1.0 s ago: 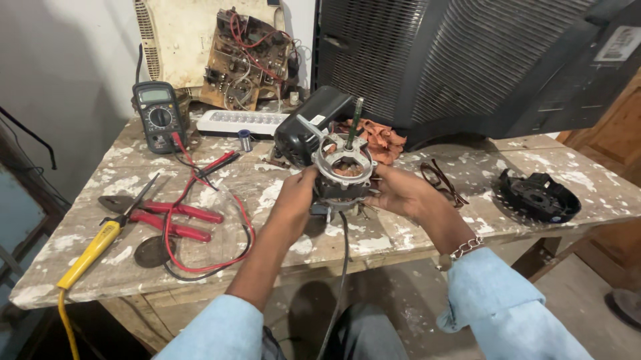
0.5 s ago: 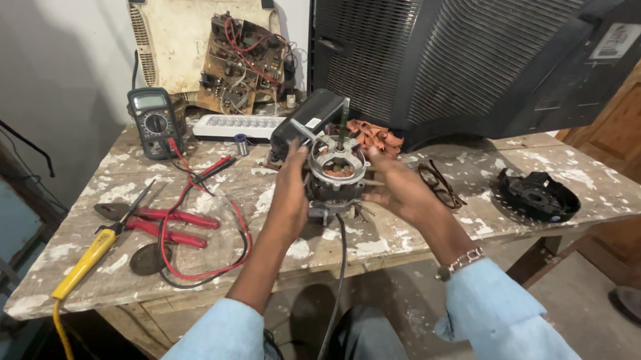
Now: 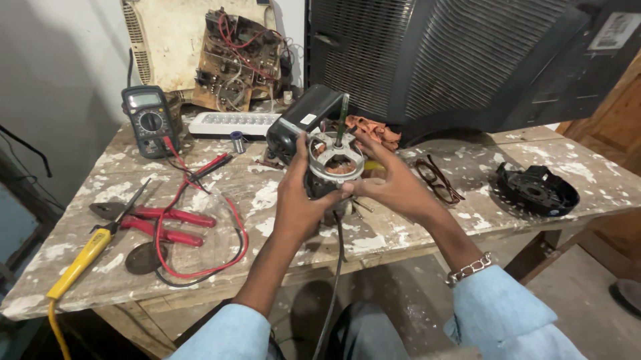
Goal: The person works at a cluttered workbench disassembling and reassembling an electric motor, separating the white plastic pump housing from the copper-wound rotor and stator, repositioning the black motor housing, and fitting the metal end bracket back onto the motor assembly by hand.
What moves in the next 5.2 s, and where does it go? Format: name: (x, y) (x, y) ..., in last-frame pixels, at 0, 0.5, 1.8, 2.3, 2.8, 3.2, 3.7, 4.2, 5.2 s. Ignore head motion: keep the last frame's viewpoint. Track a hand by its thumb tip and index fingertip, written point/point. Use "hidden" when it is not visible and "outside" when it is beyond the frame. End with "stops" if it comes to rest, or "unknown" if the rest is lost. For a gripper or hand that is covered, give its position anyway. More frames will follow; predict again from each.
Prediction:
left hand: (346, 194)/(297, 132) (340, 194)/(280, 134) (331, 194)/(318, 139) (325, 168)/(323, 141) (317, 162)/(255, 136) (309, 167)/(318, 173) (311, 170)/(322, 181) stops
right hand: (347, 189)/(358, 134) (356, 181)/(351, 135) (364, 181)/(342, 146) (361, 182)/(343, 146) (351, 157)/(346, 139) (353, 155)/(340, 153) (352, 157)/(341, 152) (354, 156)/(340, 155) (355, 172)/(340, 153)

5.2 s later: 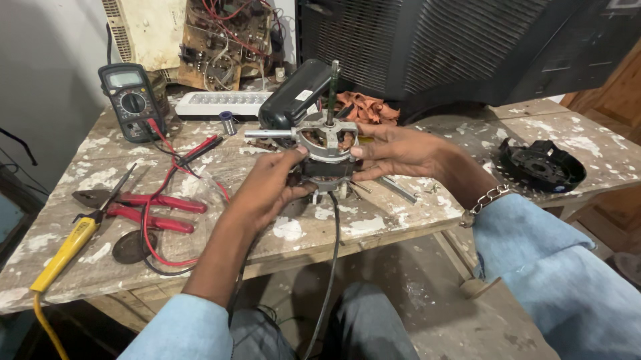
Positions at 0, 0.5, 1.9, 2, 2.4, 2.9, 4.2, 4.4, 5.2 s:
left hand: (301, 150)/(313, 161) (300, 157)/(307, 159) (303, 117)/(308, 130) (303, 117)/(309, 131) (299, 119)/(305, 134) (303, 113)/(312, 132) (331, 173)/(312, 142) (330, 176)/(313, 149) (332, 173)/(315, 138)
right hand: (350, 151)/(335, 130) (351, 155)/(337, 123) (355, 151)/(348, 107) (345, 150)/(343, 97) (328, 92)/(325, 93) (329, 104)/(330, 96) (319, 145)/(310, 117) (324, 146)/(314, 116) (327, 155)/(308, 115)

